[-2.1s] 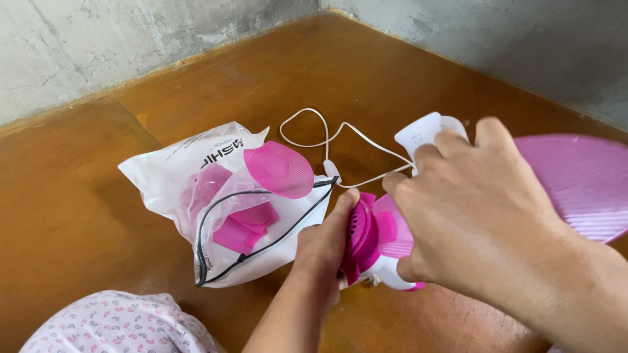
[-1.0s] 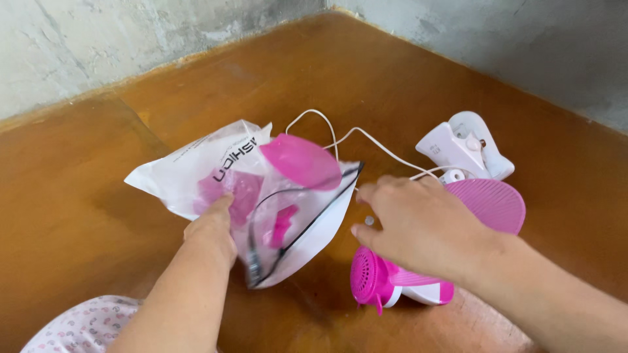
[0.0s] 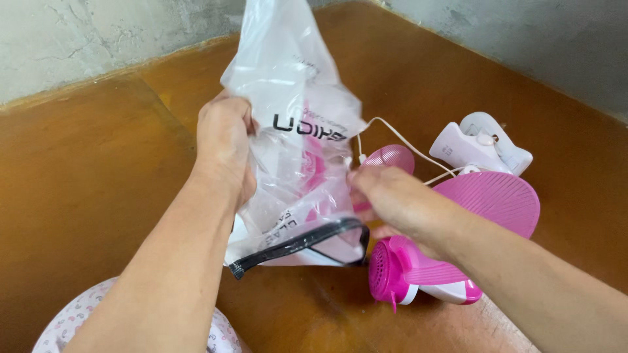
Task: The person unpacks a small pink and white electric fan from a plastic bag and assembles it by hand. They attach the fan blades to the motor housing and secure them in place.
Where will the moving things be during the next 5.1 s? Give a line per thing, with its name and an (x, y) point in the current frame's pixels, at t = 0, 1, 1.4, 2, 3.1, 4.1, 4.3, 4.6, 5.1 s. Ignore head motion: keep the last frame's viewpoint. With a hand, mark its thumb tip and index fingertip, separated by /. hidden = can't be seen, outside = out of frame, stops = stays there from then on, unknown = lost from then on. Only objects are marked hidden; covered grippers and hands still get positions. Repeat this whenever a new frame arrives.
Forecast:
translucent white plastic zip bag: (294, 147) (320, 148) (322, 156) (253, 167) (250, 147) (215, 130) (217, 141) (227, 143) (234, 145)
pink fan blade: hidden hidden hidden hidden (316, 171) (390, 200) (337, 222) (333, 243) (326, 248)
pink fan blade: hidden hidden hidden hidden hidden (275, 128) (285, 142) (298, 148) (311, 154)
pink fan blade: hidden hidden hidden hidden hidden (275, 103) (285, 120) (292, 126) (299, 122)
left hand: (249, 116)/(256, 106) (252, 88)/(269, 92) (313, 163)/(291, 137) (249, 172)/(264, 176) (253, 145)/(264, 155) (265, 132)/(282, 144) (279, 127)/(296, 140) (259, 135)/(278, 147) (234, 148)/(257, 157)
right hand: (353, 180)/(346, 181) (413, 118)/(396, 121) (415, 116)/(400, 126) (404, 163)/(393, 163) (339, 197)/(331, 177) (409, 198)/(405, 187) (361, 232)/(363, 225) (346, 286)/(344, 266) (390, 170)/(385, 168)

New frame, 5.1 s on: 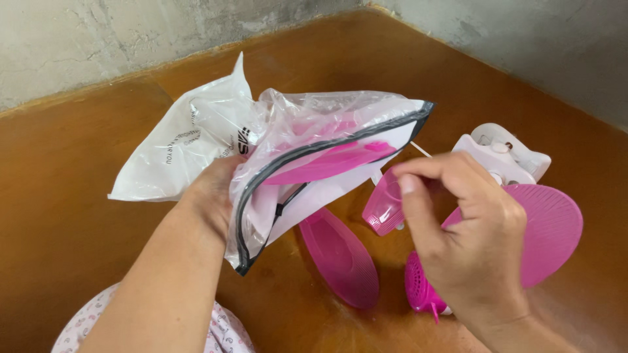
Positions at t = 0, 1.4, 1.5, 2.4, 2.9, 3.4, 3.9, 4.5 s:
translucent white plastic zip bag: (260, 152) (247, 164) (236, 159) (243, 153) (263, 154) (290, 153) (310, 157) (209, 153)
pink fan blade: (329, 164) (387, 179) (398, 183) (353, 259) stops
pink fan blade: (319, 132) (294, 147) (287, 138) (297, 142) (313, 136) (322, 151) (341, 158) (371, 194)
left hand: (255, 155)/(277, 164) (264, 161)/(284, 174) (260, 161)/(280, 173) (238, 158)/(259, 166) (254, 155)/(274, 161) (275, 159)/(295, 165) (291, 156)/(303, 164) (224, 121)/(240, 133)
right hand: (410, 181)/(404, 179) (424, 179)/(421, 166) (432, 183)/(428, 171) (381, 283)/(375, 256) (401, 172)/(388, 172) (373, 184)/(376, 168) (383, 202)/(394, 194) (388, 195)/(388, 197)

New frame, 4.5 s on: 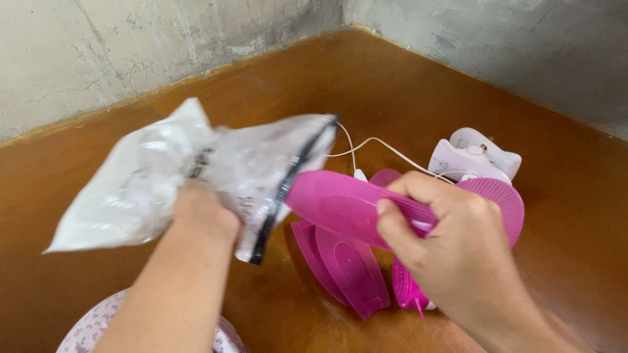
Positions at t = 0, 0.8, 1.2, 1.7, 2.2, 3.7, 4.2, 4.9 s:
translucent white plastic zip bag: (201, 176) (141, 181) (149, 221) stops
pink and white fan body: (412, 286) (412, 286) (412, 286) (448, 280) (422, 233) (401, 212) (407, 218) (410, 221)
pink fan blade: (496, 206) (496, 206) (496, 206) (472, 231) (510, 167) (516, 311) (514, 315) (535, 306)
pink fan blade: (358, 208) (375, 275) stops
left hand: (214, 142)/(230, 152) (139, 164)/(170, 193) (296, 182)/(298, 183) (457, 306)/(412, 243) (426, 259)/(384, 216) (378, 163)/(337, 174) (383, 172)/(364, 199) (391, 174)/(349, 201)
right hand: (377, 205)/(377, 206) (396, 225)/(393, 213) (436, 229)/(430, 224) (458, 238)/(466, 222) (482, 181)/(456, 179) (442, 236)/(441, 242) (456, 232)/(466, 242) (436, 292)/(465, 248)

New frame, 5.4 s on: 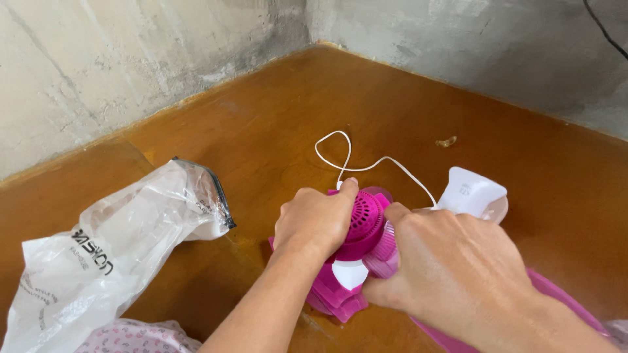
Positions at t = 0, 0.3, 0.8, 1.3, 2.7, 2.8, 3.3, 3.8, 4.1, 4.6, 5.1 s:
pink and white fan body: (358, 230) (344, 218) (318, 218) (313, 215) (280, 210) (284, 211) (289, 219) (321, 199) (322, 192) (321, 197) (316, 196)
pink fan blade: (466, 309) (499, 259) (466, 205) (459, 208) (364, 179) (367, 179) (366, 176) (356, 143) (354, 140) (366, 145) (365, 148)
pink fan blade: (332, 290) (332, 290) (332, 290) (332, 290) (332, 290) (316, 269) (341, 275) (383, 232) (373, 239) (398, 264) (371, 254)
left hand: (350, 184)/(324, 213) (345, 179)/(320, 219) (318, 173)/(311, 205) (320, 175)/(297, 207) (270, 174)/(263, 203) (272, 173)/(265, 205) (275, 181)/(276, 208) (289, 173)/(307, 182) (287, 165)/(305, 183) (285, 168)/(311, 187) (281, 165)/(306, 182)
right hand: (366, 283)/(405, 250) (372, 271)/(392, 228) (369, 252)/(375, 191) (346, 253)/(367, 197) (346, 320)/(330, 272) (351, 317)/(337, 263) (373, 316)/(371, 286) (418, 190)/(417, 189) (414, 190)/(414, 182) (404, 176)/(385, 194) (377, 213)/(364, 212)

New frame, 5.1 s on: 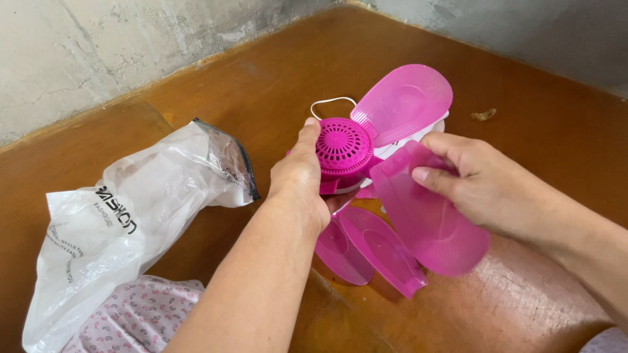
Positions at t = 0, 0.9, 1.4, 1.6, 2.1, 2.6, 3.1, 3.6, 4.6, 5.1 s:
pink and white fan body: (343, 155) (347, 153) (345, 154) (346, 154) (336, 164) (339, 172) (333, 183) (321, 177) (324, 189) (326, 178)
pink fan blade: (404, 103) (426, 114) (423, 116) (426, 117) (413, 119) (421, 128) (403, 121) (387, 112) (376, 117) (373, 109)
pink fan blade: (429, 209) (442, 222) (445, 226) (451, 225) (434, 244) (431, 251) (512, 234) (508, 215) (531, 210) (465, 173)
left hand: (309, 118)/(333, 140) (316, 110)/(319, 145) (312, 109)/(316, 149) (315, 110)/(310, 149) (305, 129)/(313, 158) (324, 133)/(319, 165) (319, 141)/(326, 162) (331, 136)/(305, 173) (323, 146)/(322, 183) (326, 140)/(323, 178)
right hand: (411, 176)/(395, 175) (400, 179)/(397, 172) (407, 183)/(405, 185) (408, 184)/(404, 193) (390, 201)/(386, 203) (392, 207)/(386, 214) (417, 208)/(417, 225) (400, 196)/(402, 201) (407, 194)/(408, 207) (391, 218)/(407, 165)

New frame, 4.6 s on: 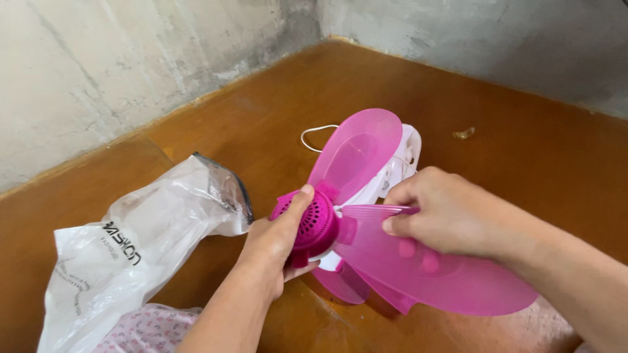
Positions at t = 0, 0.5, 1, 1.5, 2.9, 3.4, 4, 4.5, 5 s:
pink and white fan body: (312, 224) (314, 213) (326, 205) (335, 215) (327, 212) (327, 224) (352, 231) (363, 225) (361, 224)
pink fan blade: (356, 155) (352, 148) (365, 144) (360, 147) (360, 144) (351, 153) (328, 160) (314, 172) (321, 160)
pink fan blade: (437, 260) (401, 227) (414, 217) (424, 214) (458, 225) (439, 230) (441, 141) (455, 111) (420, 110)
left hand: (308, 185)/(311, 217) (311, 179)/(312, 213) (343, 223)/(307, 154) (343, 263)/(351, 173) (347, 178)/(311, 199) (338, 186)/(308, 213) (345, 193)/(355, 222) (375, 183)/(347, 209) (381, 188)/(347, 206)
right hand: (386, 227)/(389, 238) (373, 251)/(386, 198) (395, 262)/(394, 195) (395, 260)/(387, 188) (397, 201)/(411, 206) (383, 191)/(385, 185) (421, 158)/(398, 171) (418, 126)/(403, 129) (395, 129)/(386, 141)

